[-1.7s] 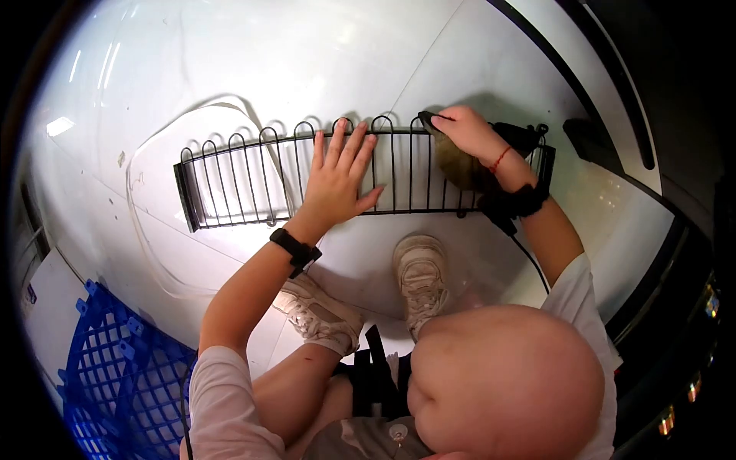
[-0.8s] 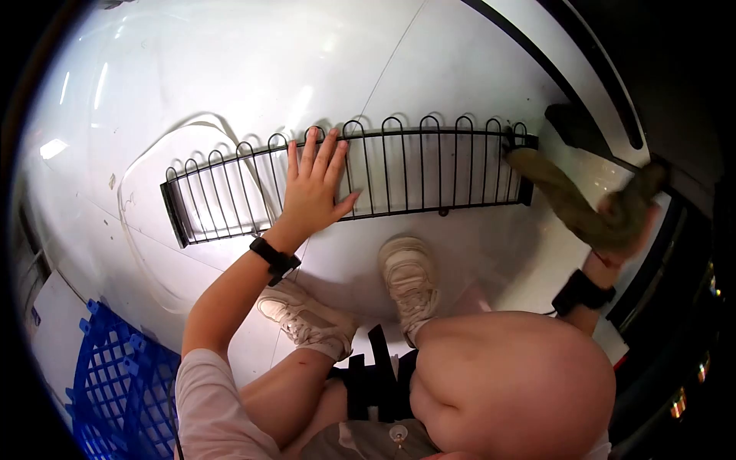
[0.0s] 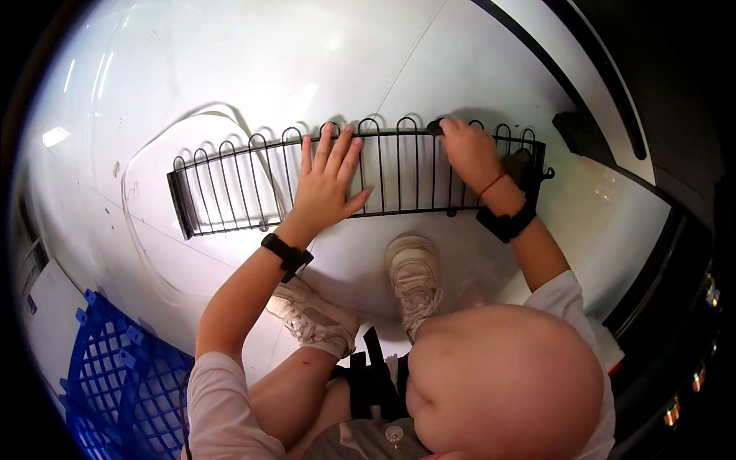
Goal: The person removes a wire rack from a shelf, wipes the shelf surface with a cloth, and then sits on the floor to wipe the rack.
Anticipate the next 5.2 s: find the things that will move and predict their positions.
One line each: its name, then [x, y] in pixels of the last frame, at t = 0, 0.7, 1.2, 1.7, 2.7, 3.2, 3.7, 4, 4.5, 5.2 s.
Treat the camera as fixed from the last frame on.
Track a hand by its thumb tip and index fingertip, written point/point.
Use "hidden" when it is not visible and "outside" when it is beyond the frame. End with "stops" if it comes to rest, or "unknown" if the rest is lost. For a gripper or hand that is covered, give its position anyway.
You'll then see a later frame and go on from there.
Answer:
olive green cleaning cloth: [506, 164] [502, 166] [477, 169] [497, 252] [501, 244] [514, 211] [499, 203] [506, 212] [501, 213] [489, 208]
right hand: [448, 135]/[451, 126] [466, 146]/[464, 129] [467, 132]/[460, 128] [521, 228]/[511, 213] [527, 236]/[532, 219] [536, 158]/[540, 144] [485, 175]/[491, 143] [529, 173]/[534, 144] [519, 165]/[512, 135] [514, 156]/[508, 131]

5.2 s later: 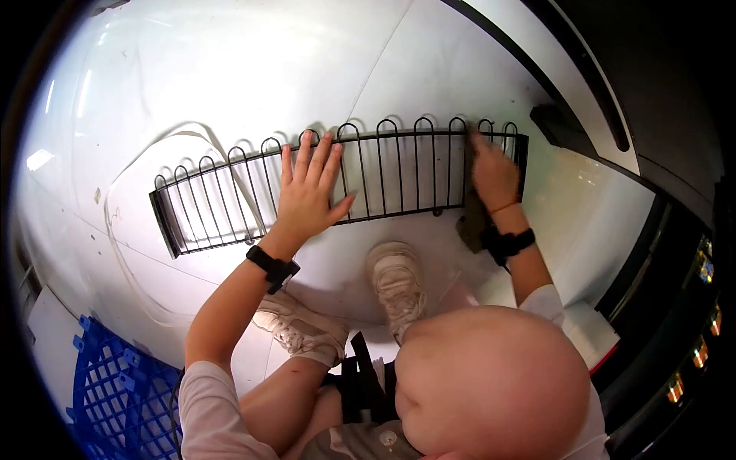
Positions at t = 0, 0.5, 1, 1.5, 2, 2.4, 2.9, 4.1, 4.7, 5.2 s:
olive green cleaning cloth: [474, 205] [479, 204] [486, 192] [487, 192] [497, 213] [500, 235] [483, 240] [485, 238] [499, 237] [493, 237]
right hand: [495, 151]/[487, 126] [492, 147]/[498, 132] [482, 128]/[474, 117] [474, 129]/[472, 118] [523, 206]/[520, 199] [525, 207]/[529, 200] [505, 214]/[502, 194] [489, 201]/[488, 189] [527, 216]/[533, 202] [506, 204]/[507, 190]

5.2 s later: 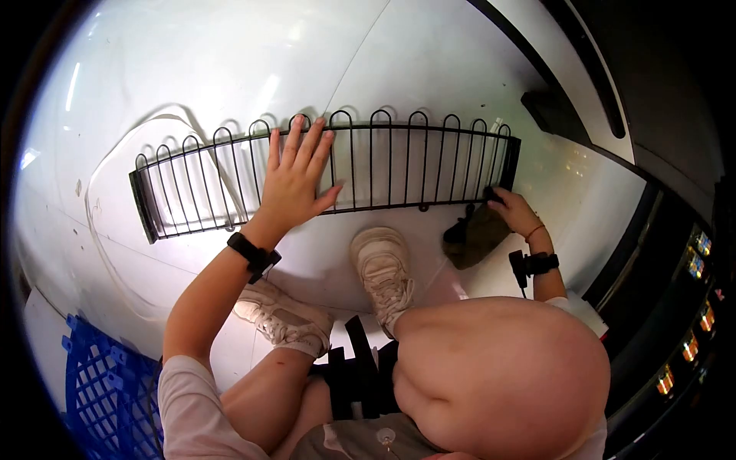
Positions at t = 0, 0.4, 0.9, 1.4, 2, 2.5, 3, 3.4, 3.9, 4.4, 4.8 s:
olive green cleaning cloth: [476, 232] [467, 228] [467, 230] [468, 231] [462, 229] [459, 230] [459, 230] [461, 231] [460, 233] [463, 223] [451, 230]
right hand: [491, 201]/[493, 187] [464, 218]/[466, 196] [483, 199]/[479, 191] [479, 200]/[477, 186] [460, 208]/[464, 196] [463, 201]/[465, 192] [457, 209]/[452, 194] [466, 206]/[471, 193] [466, 220]/[466, 205] [451, 224]/[445, 202] [446, 197]/[445, 193]

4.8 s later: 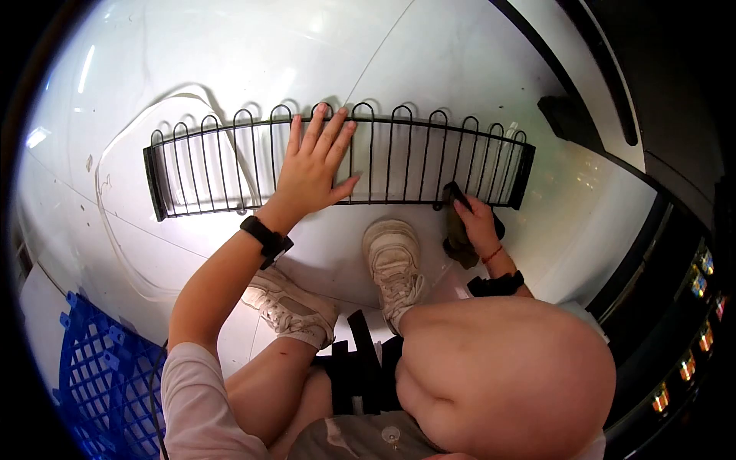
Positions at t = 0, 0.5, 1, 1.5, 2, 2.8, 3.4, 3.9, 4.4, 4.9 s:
olive green cleaning cloth: [462, 230] [463, 226] [469, 228] [465, 226] [461, 225] [453, 218] [452, 219] [447, 221] [442, 216] [441, 218]
right hand: [459, 196]/[458, 193] [462, 205]/[463, 198] [454, 228]/[456, 205] [450, 221]/[451, 194] [435, 232]/[433, 205] [424, 225]/[412, 197] [415, 224]/[398, 200] [404, 227]/[387, 208] [405, 217]/[395, 205] [400, 211]/[390, 199]

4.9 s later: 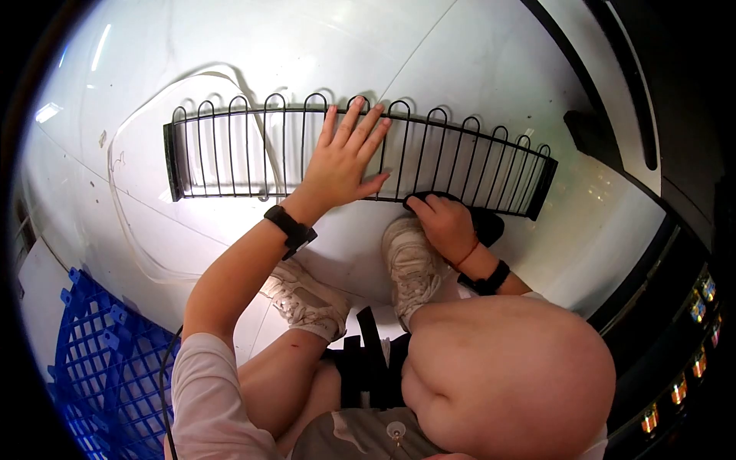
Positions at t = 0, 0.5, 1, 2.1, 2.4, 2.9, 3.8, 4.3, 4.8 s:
olive green cleaning cloth: [466, 221] [458, 233] [461, 225] [452, 235] [451, 234] [457, 221] [427, 234] [300, 334] [294, 231]
right hand: [426, 210]/[417, 198] [424, 204]/[417, 199] [431, 210]/[423, 203] [422, 205]/[415, 192] [423, 203]/[416, 191] [425, 209]/[414, 190] [443, 261]/[416, 194] [385, 235]/[368, 218] [417, 159]/[414, 126]

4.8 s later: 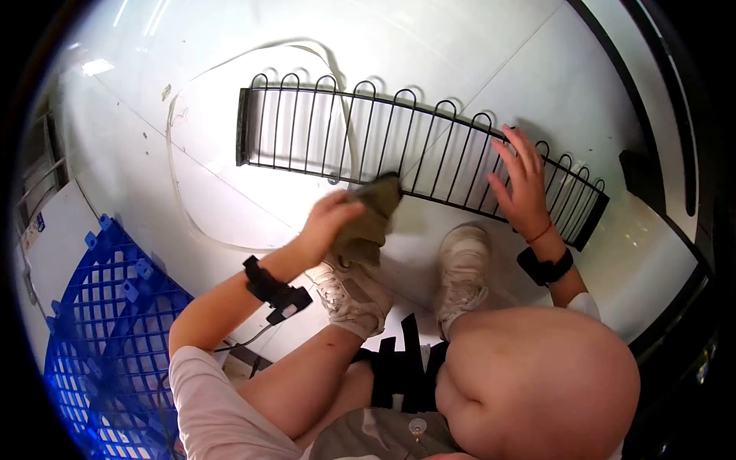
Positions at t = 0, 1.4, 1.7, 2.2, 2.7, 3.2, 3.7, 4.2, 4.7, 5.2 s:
olive green cleaning cloth: [366, 219] [270, 202] [265, 192] [267, 194] [262, 188] [262, 205] [230, 170] [231, 148] [229, 165] [226, 154]
left hand: [344, 196]/[355, 194] [244, 171]/[241, 160] [240, 153]/[240, 142] [239, 157]/[242, 145] [239, 143]/[242, 128] [225, 179]/[228, 168] [231, 156]/[242, 139] [232, 112]/[247, 92] [233, 147]/[245, 128] [245, 152]/[251, 127]
right hand: [495, 173]/[498, 141] [488, 177]/[491, 140] [488, 178]/[491, 140] [490, 176]/[491, 138] [489, 179]/[478, 146] stops

